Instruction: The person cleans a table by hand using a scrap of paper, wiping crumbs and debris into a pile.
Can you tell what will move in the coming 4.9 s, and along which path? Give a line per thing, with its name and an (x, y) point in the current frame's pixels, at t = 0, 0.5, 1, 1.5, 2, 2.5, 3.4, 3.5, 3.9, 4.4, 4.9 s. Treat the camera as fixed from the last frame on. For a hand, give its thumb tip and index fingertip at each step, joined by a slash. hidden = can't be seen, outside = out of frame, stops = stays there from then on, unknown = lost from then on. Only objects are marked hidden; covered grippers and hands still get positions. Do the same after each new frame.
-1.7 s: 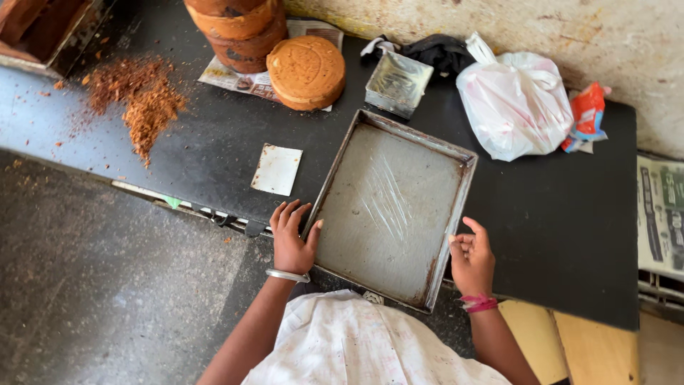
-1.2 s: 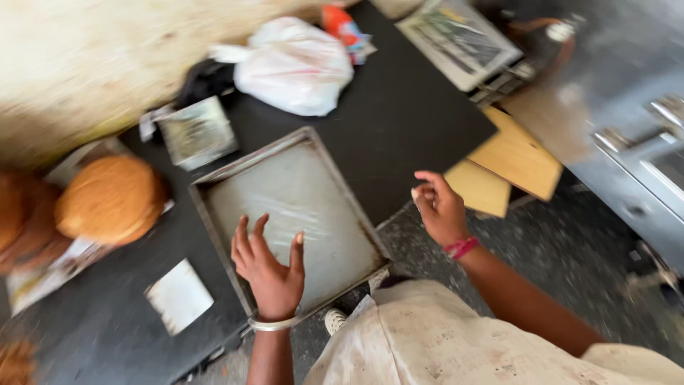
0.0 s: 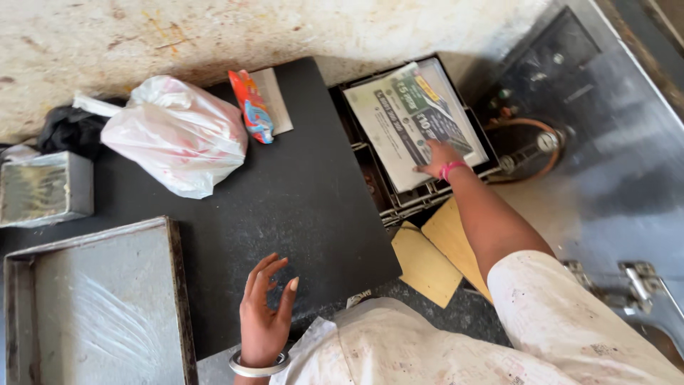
newspaper sheet with green advert: (415, 123) (410, 109) (343, 149) (130, 272) (110, 307) (109, 317) (105, 317) (103, 320) (124, 314) (141, 306) (136, 306)
left hand: (294, 280)/(284, 260) (290, 272)/(278, 257) (309, 304)/(299, 282) outside/(86, 374) outside outside outside outside outside/(91, 382) outside/(127, 383) outside/(124, 381)
right hand: (415, 170)/(429, 141) (413, 152)/(424, 130) (355, 207)/(360, 183) outside/(114, 362) outside outside outside outside (105, 361)/(89, 337) (109, 342)/(95, 303) (145, 373)/(116, 355)

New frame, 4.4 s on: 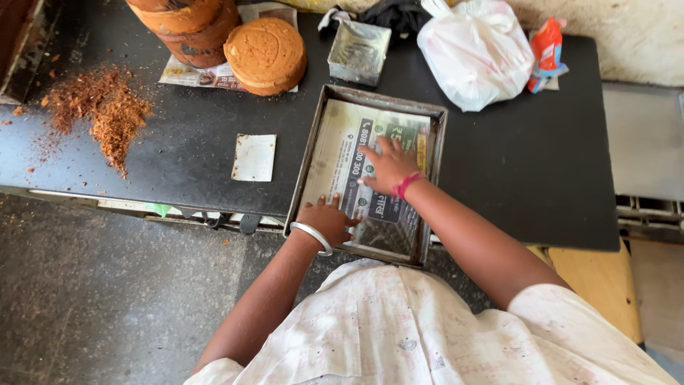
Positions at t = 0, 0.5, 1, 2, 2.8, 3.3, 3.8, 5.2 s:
rectangular metal baking tray: (367, 174) (367, 174) (369, 183) (496, 239) outside hidden hidden hidden
newspaper sheet with green advert: (369, 173) (373, 170) (370, 184) (505, 244) outside hidden hidden hidden
left hand: (351, 239)/(361, 222) (357, 232)/(361, 218) (296, 209)/(290, 211) (416, 235)/(416, 242) outside outside outside outside
right hand: (361, 182)/(361, 148) (385, 221)/(368, 194) (455, 229)/(445, 220) (563, 333)/(550, 332) outside unknown

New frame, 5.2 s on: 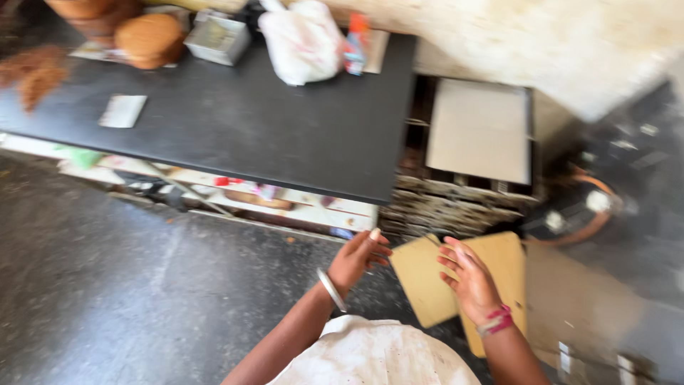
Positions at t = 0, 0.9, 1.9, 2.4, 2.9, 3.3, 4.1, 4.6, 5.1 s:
small white square scraper card: (123, 110) (123, 110) (123, 110) (127, 99) (132, 99) (198, 105) (232, 126) (195, 139) (200, 142)
left hand: (374, 234)/(385, 243) (96, 212)/(120, 215) outside outside outside outside outside outside outside
right hand: (461, 252)/(448, 243) (163, 162)/(167, 158) (55, 84)/(64, 80) (42, 59)/(64, 42) (37, 56)/(55, 24) (109, 68)/(118, 68) (150, 88)/(160, 85) (109, 100)/(119, 97) (114, 101)/(123, 99)

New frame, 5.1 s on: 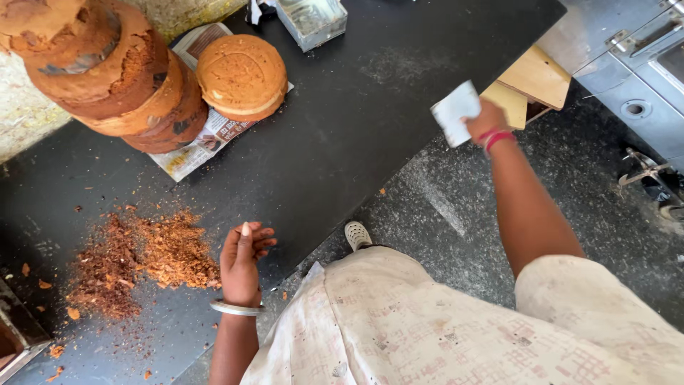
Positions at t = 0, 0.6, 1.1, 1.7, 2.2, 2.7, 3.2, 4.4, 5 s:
small white square scraper card: (457, 112) (406, 72) (326, 58) (317, 66) (289, 116) (301, 94) (301, 97) (244, 143) (308, 128)
left hand: (245, 228)/(259, 226) (239, 241)/(253, 235) (264, 206)/(276, 204) (280, 216)/(289, 212) (259, 232)/(270, 229) (229, 251)/(242, 245) (216, 259)/(230, 252) (208, 266)/(222, 260) (183, 288)/(198, 277)
right hand: (462, 118)/(468, 106) (412, 74)/(425, 61) (332, 67)/(337, 54) (322, 76)/(323, 56) (302, 116)/(302, 101) (311, 93)/(318, 95) (316, 92)/(316, 104) (262, 133)/(264, 143) (321, 118)/(328, 114)

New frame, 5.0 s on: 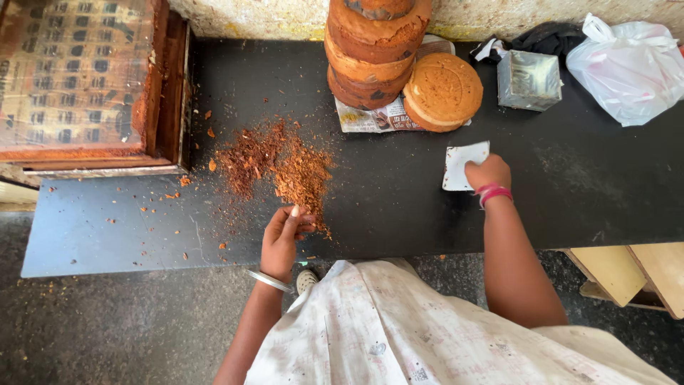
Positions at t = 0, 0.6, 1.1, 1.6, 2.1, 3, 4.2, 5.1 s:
small white square scraper card: (466, 166) (415, 154) (370, 163) (340, 195) (415, 164) (359, 134) (255, 84) (222, 46)
left hand: (295, 211)/(306, 211) (280, 211)/(290, 210) (305, 196)/(313, 197) (310, 202)/(317, 203) (290, 230)/(299, 231) (195, 199)/(207, 199) (169, 210)/(183, 209) (168, 217)/(180, 215)
right hand: (472, 164)/(479, 164) (419, 156)/(437, 150) (374, 169)/(391, 157) (355, 202)/(369, 187) (414, 164)/(435, 155) (366, 153)/(371, 139) (269, 85)/(271, 73) (234, 43)/(233, 39)

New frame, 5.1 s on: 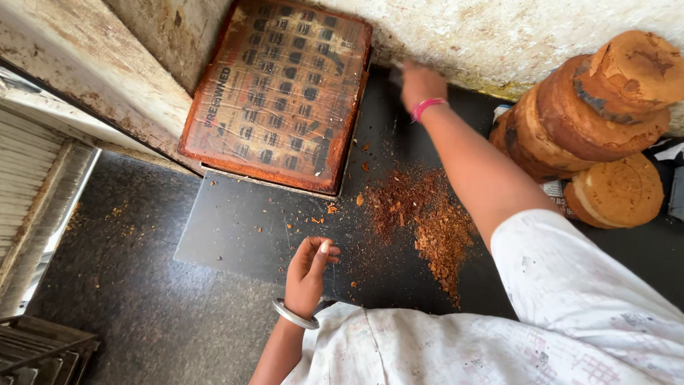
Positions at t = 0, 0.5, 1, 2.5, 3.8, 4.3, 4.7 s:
small white square scraper card: (399, 75) (386, 88) (374, 111) (367, 133) (391, 138) (397, 80) (360, 157)
left hand: (327, 247)/(332, 245) (326, 249)/(332, 250) (344, 243)/(349, 241) (355, 248)/(359, 247) (325, 250)/(330, 247) (322, 281)/(326, 279) (331, 248)/(335, 245)
right hand: (413, 76)/(412, 71) (398, 84)/(400, 71) (387, 114)/(380, 108) (370, 133)/(372, 124) (410, 133)/(400, 117) (412, 88)/(412, 75) (381, 158)/(374, 158)

